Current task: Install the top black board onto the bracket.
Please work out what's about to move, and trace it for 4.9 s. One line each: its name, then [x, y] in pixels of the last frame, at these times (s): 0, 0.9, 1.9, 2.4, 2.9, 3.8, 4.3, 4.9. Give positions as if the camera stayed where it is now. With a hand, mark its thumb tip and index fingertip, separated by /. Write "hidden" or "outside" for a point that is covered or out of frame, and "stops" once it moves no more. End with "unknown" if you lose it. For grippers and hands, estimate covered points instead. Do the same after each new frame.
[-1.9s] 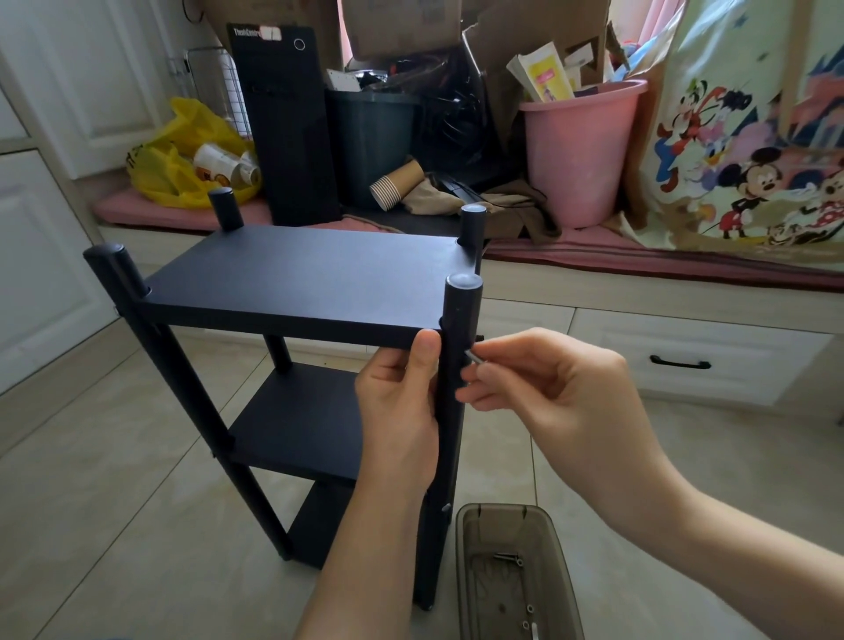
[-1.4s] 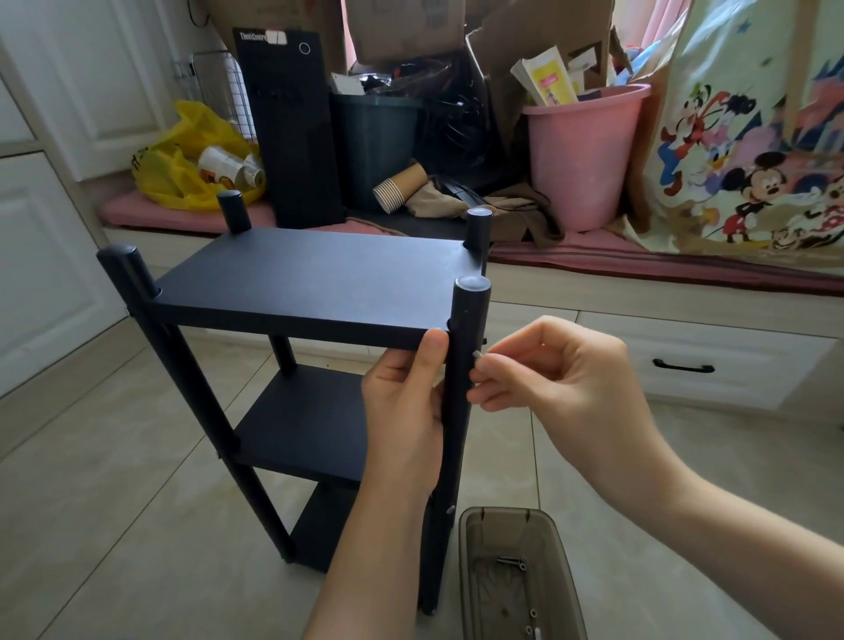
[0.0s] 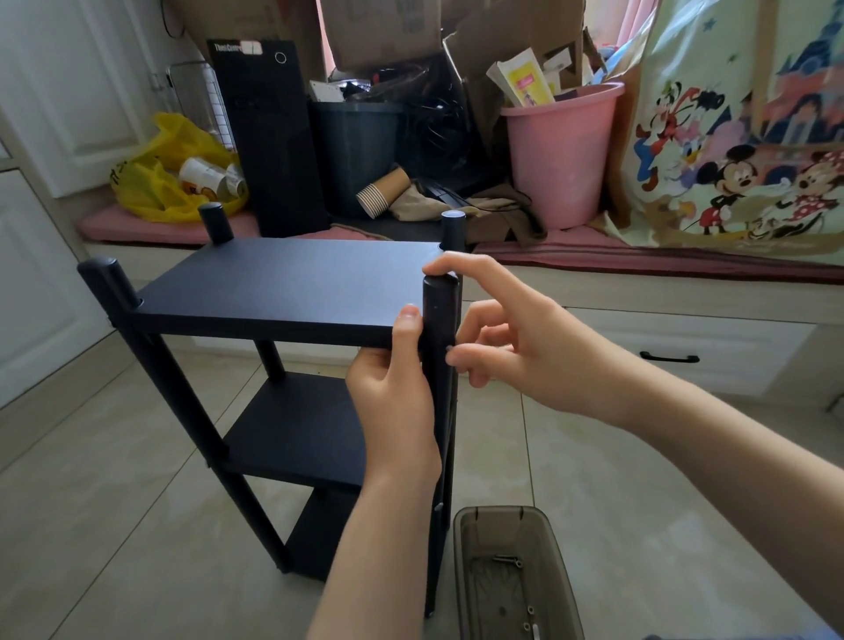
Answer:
silver screw: [450, 348] [449, 356] [445, 356] [445, 354] [450, 361] [447, 361] [449, 370] [446, 364]
left hand: [409, 305]/[440, 338] [412, 315]/[439, 347] [393, 320]/[429, 367] [394, 315]/[426, 357] [425, 341]/[438, 343] [417, 336]/[434, 343] [423, 348]/[431, 347] [408, 344]/[429, 341]

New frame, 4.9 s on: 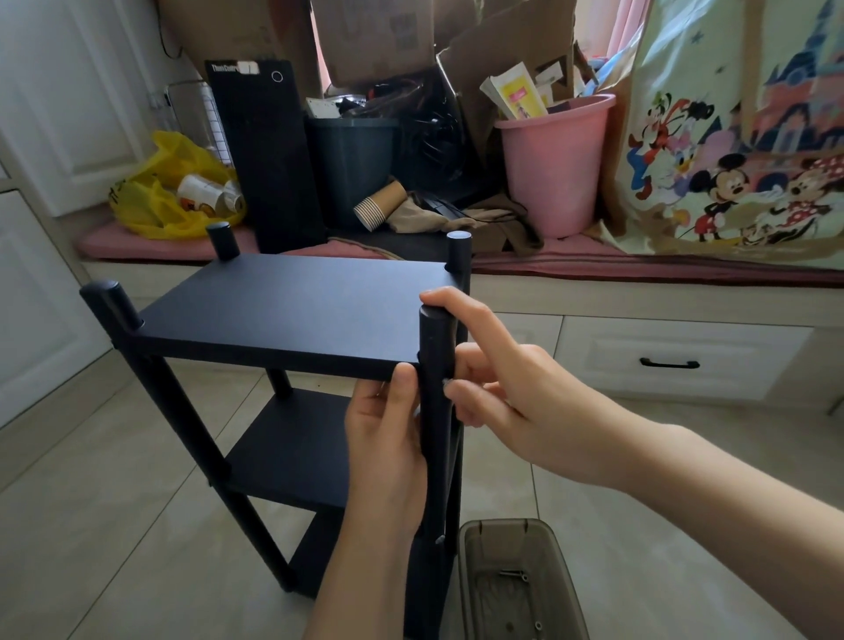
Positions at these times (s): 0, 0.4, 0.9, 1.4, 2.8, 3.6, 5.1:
black three-tier shelf rack: [311, 421] [314, 425] [346, 438] [340, 434] [314, 444] [302, 460] [314, 454]
silver screw: [446, 383] [449, 388] [454, 395] [444, 390] hidden hidden [491, 389]
left hand: [407, 364]/[429, 358] [442, 374]/[431, 348] [467, 405]/[451, 379] [447, 395]/[453, 398] [451, 384]/[460, 391] [507, 398]/[494, 391] [458, 367]/[455, 362]
right hand: [451, 376]/[419, 289] [442, 386]/[440, 311] [470, 308]/[455, 351] [436, 299]/[446, 341] [432, 306]/[432, 354] [482, 400]/[462, 364] [490, 387]/[468, 348]

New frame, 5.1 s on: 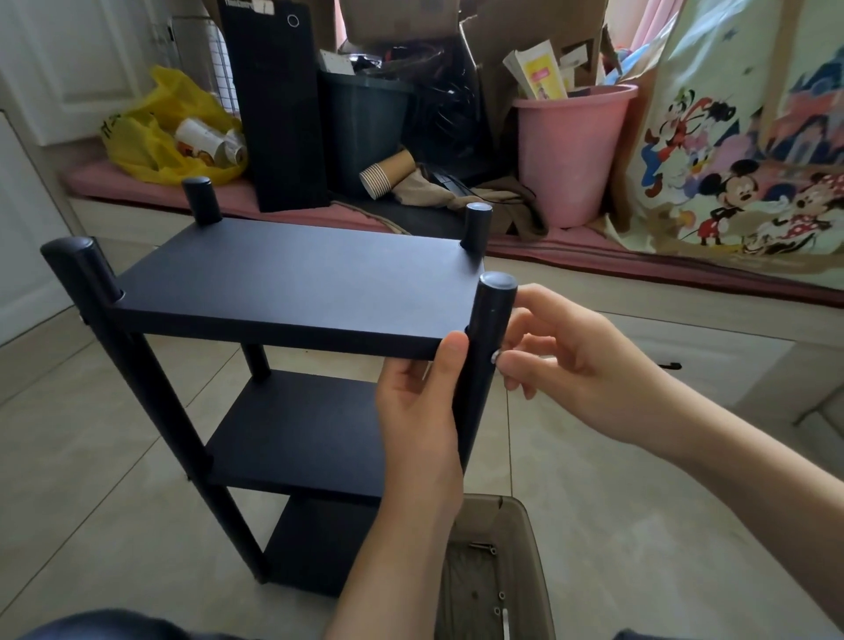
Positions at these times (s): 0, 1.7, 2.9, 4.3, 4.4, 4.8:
black three-tier shelf rack: [314, 402] [406, 411] [392, 424] [316, 408] [295, 394] [200, 378]
small metal nut: hidden hidden hidden [444, 339] [415, 311] [277, 233]
left hand: [468, 330]/[462, 327] [508, 366]/[454, 348] [518, 364]/[469, 349] [453, 285]/[430, 280] [417, 249]/[408, 250] [212, 166]/[210, 156]
right hand: [494, 355]/[478, 312] [498, 599]/[489, 587] [481, 550]/[477, 551] [457, 334]/[427, 354] [434, 303]/[405, 326] [295, 216]/[272, 243]

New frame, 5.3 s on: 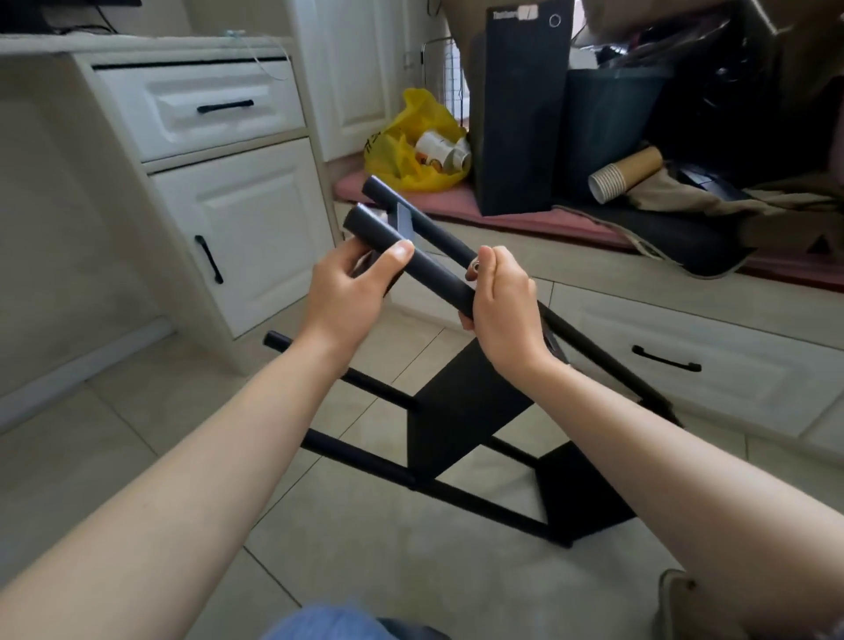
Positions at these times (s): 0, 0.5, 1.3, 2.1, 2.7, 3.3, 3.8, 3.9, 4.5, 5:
black three-tier shelf rack: [472, 402] [571, 468] [568, 483] [552, 478] [549, 488] [549, 491] [541, 485] [539, 484] [532, 475] [528, 466]
silver screw: hidden [424, 436] [416, 516] [413, 540] stops
small metal nut: [473, 267] hidden hidden [447, 501] hidden hidden hidden hidden [436, 424] [445, 501]
left hand: [406, 242]/[407, 235] [435, 446]/[418, 411] [420, 519]/[413, 485] [421, 546]/[415, 517] [430, 430]/[411, 407] [426, 435]/[420, 431] [407, 440]/[414, 417] [409, 440]/[415, 417] [423, 531]/[419, 465] [427, 542]/[428, 476]
right hand: [484, 247]/[473, 273] [488, 402]/[489, 412] [472, 462]/[479, 467] [439, 506]/[450, 498] [440, 419]/[449, 415] [431, 423]/[442, 417] [428, 423]/[440, 419] [429, 423]/[439, 419] [430, 424]/[441, 420] [440, 508]/[448, 500]

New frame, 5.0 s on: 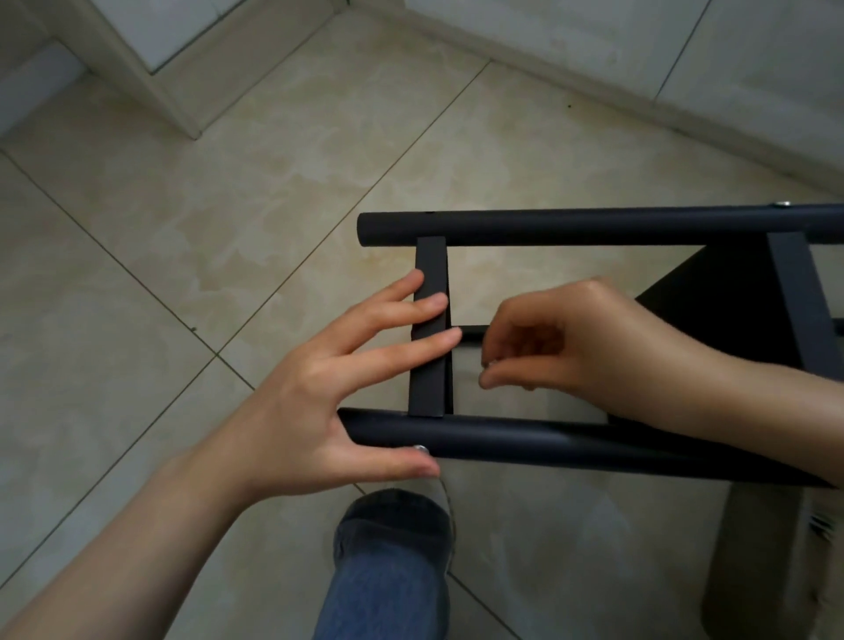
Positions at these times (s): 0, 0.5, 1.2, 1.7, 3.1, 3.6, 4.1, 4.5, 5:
black three-tier shelf rack: [699, 330] [693, 320] [692, 308] [692, 317] [691, 317] [690, 315] [694, 318] stops
right hand: [473, 384]/[489, 369] [437, 387]/[429, 374] [432, 398]/[430, 416] [417, 397]/[413, 427] [432, 406]/[453, 424] [424, 405]/[435, 430] [426, 403]/[432, 423] [430, 399]/[433, 421] [431, 398]/[431, 421]

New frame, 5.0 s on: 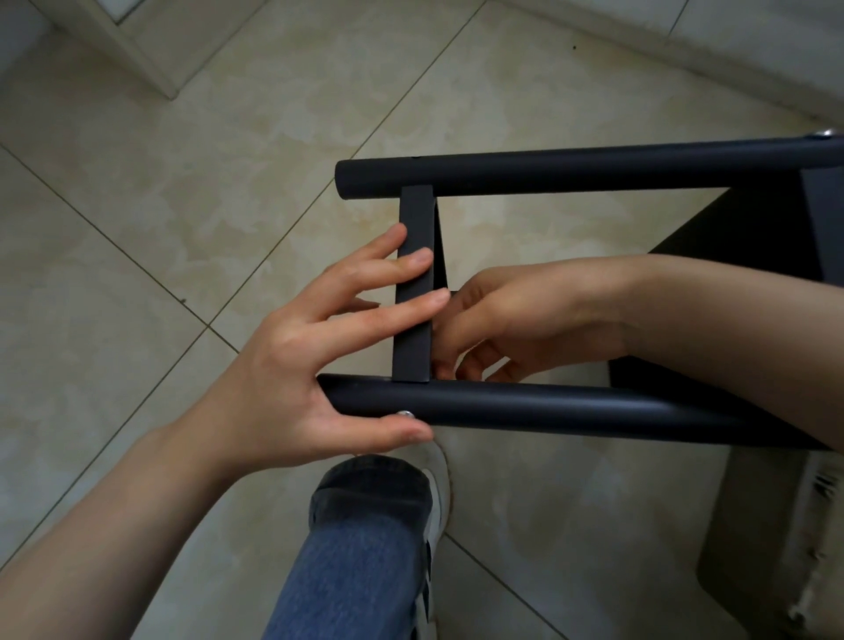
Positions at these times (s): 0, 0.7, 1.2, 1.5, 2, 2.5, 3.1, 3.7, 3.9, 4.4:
black three-tier shelf rack: [712, 257] [709, 259] [710, 258] [711, 260] [710, 258] [769, 263] [820, 337] outside outside outside
silver screw: [406, 414] [406, 415] [405, 415] [407, 414] [405, 415] [391, 447] [370, 552] stops
left hand: [434, 416]/[437, 290] [432, 415]/[438, 289] [434, 416]/[437, 289] [433, 416]/[435, 288] [436, 414]/[437, 289] [433, 411]/[442, 288] [344, 363]/[397, 355] [390, 352]/[418, 320] [393, 318]/[429, 297] outside
right hand: [417, 360]/[417, 384] [426, 379]/[414, 394] [419, 364]/[421, 386] [414, 356]/[431, 386] [414, 366]/[454, 384] [453, 357]/[437, 397] [621, 423]/[576, 384] [754, 390]/[669, 350] [793, 356]/[689, 313] outside/[829, 30]

